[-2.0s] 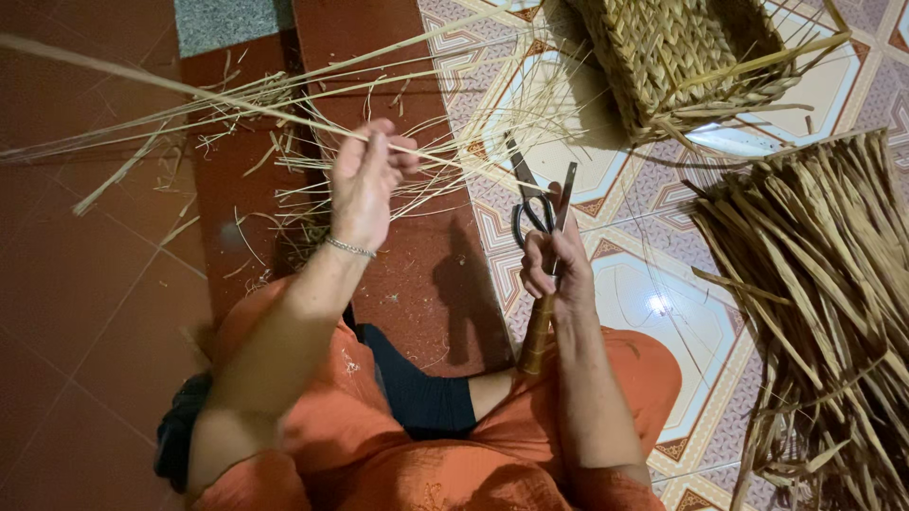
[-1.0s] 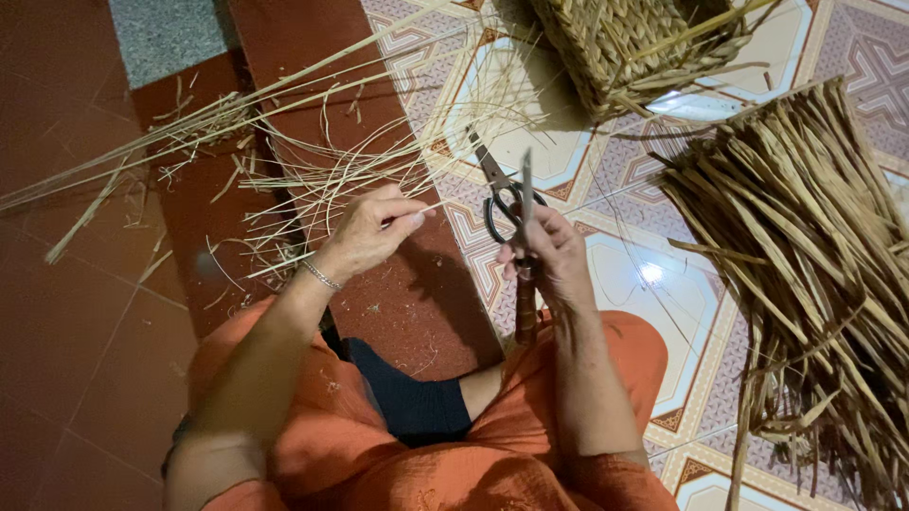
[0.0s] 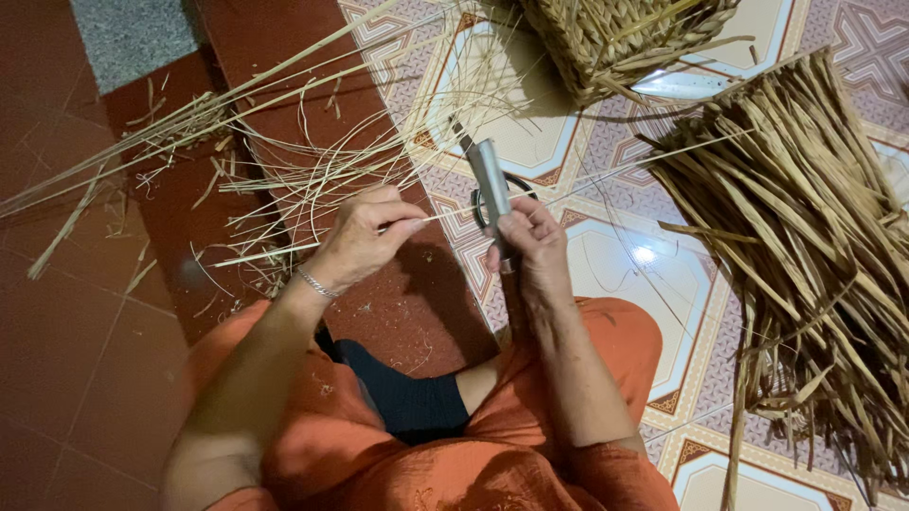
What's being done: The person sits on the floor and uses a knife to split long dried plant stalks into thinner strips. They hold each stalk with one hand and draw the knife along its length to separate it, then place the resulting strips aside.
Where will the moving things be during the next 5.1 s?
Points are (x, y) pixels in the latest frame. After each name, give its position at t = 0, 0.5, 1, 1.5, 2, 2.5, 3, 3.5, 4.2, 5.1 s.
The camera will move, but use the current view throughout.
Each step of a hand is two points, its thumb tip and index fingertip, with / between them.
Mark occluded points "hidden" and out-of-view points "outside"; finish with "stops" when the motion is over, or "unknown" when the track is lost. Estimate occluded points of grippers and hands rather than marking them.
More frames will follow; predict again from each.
knife with wooden handle: (503, 241) (572, 228) (476, 253) (508, 242) (531, 237) (573, 231) (559, 247) (550, 248) (514, 264) (496, 281)
long thin dried stalk: (476, 209) (429, 211) (379, 247) (366, 243) (366, 245) (338, 248) (307, 243) (272, 243) (289, 269) (296, 239)
left hand: (422, 223)/(423, 220) (375, 223)/(374, 220) (415, 239)/(419, 230) (409, 230)/(408, 231) (409, 234)/(408, 236) (392, 231)/(390, 235) (386, 223)/(386, 220) (384, 217)/(386, 213) (428, 224)/(429, 222) (452, 238)/(451, 235)
right hand: (505, 219)/(506, 204) (581, 202)/(587, 187) (480, 232)/(482, 216) (508, 222)/(514, 203) (533, 214)/(537, 193) (586, 201)/(589, 184) (573, 216)/(566, 162) (561, 219)/(550, 166) (520, 206)/(492, 193) (517, 241)/(463, 230)

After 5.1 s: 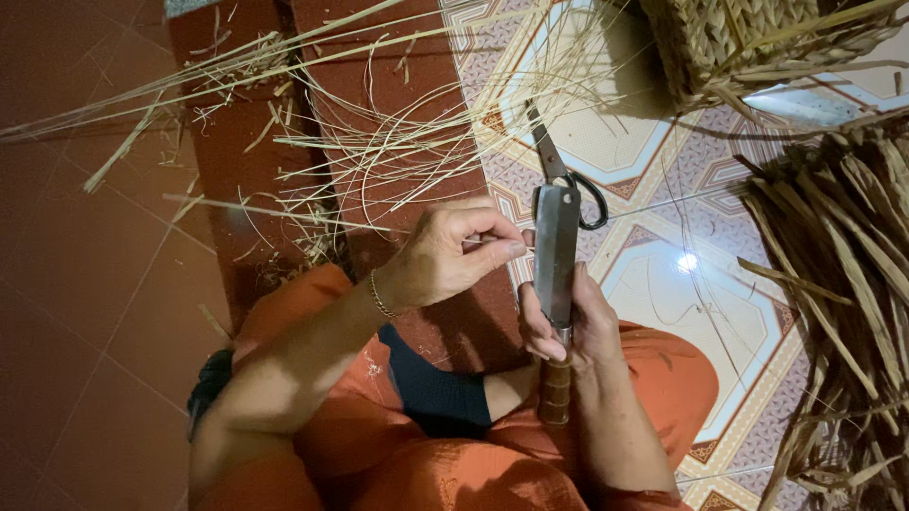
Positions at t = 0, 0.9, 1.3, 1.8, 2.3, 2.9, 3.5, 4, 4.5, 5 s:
knife with wooden handle: (555, 302) (558, 307) (558, 307) (556, 307) (552, 306) (546, 306) (542, 304) (541, 295) (545, 295) (539, 290)
long thin dried stalk: (355, 226) (360, 234) (359, 234) (362, 235) (359, 237) (361, 241) (362, 241) (350, 246) (338, 239) (341, 242)
left hand: (519, 251)/(518, 247) (522, 254)/(519, 251) (521, 255)/(517, 250) (522, 254)/(516, 250) (522, 253)/(513, 252) (518, 251)/(510, 254) (517, 250)/(509, 254) (512, 243)/(512, 243) (508, 238)/(498, 239) (506, 236)/(498, 238)
right hand: (588, 265)/(528, 241) (592, 274)/(539, 264) (592, 275)/(538, 260) (591, 270)/(536, 263) (586, 267)/(533, 261) (582, 270)/(530, 258) (577, 267)/(529, 252) (574, 256)/(530, 246) (576, 246)/(516, 239) (568, 243)/(517, 241)

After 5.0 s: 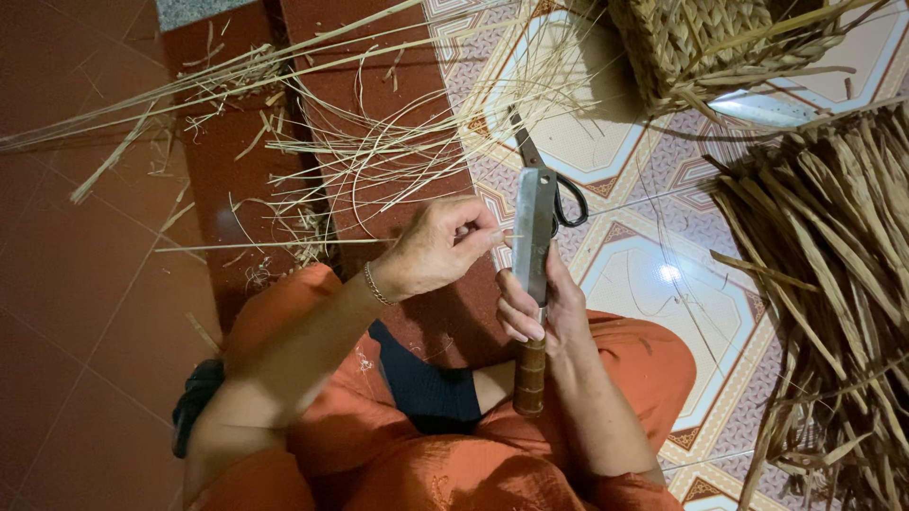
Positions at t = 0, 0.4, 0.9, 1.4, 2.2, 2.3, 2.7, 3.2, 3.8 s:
knife with wooden handle: (533, 290) (528, 289) (523, 281) (541, 286) (553, 280) (556, 283) (557, 290) (543, 286) (537, 295)
long thin dried stalk: (338, 243) (340, 246) (345, 247) (376, 236) (385, 241) (382, 238) (372, 230) (371, 236) (346, 233)
right hand: (560, 243)/(510, 241) (558, 241)/(512, 247) (554, 241)/(512, 237) (578, 244)/(511, 243) (590, 245)/(536, 264) (594, 249)/(537, 251) (588, 246)/(527, 245) (579, 248)/(532, 289) (564, 252)/(503, 246)

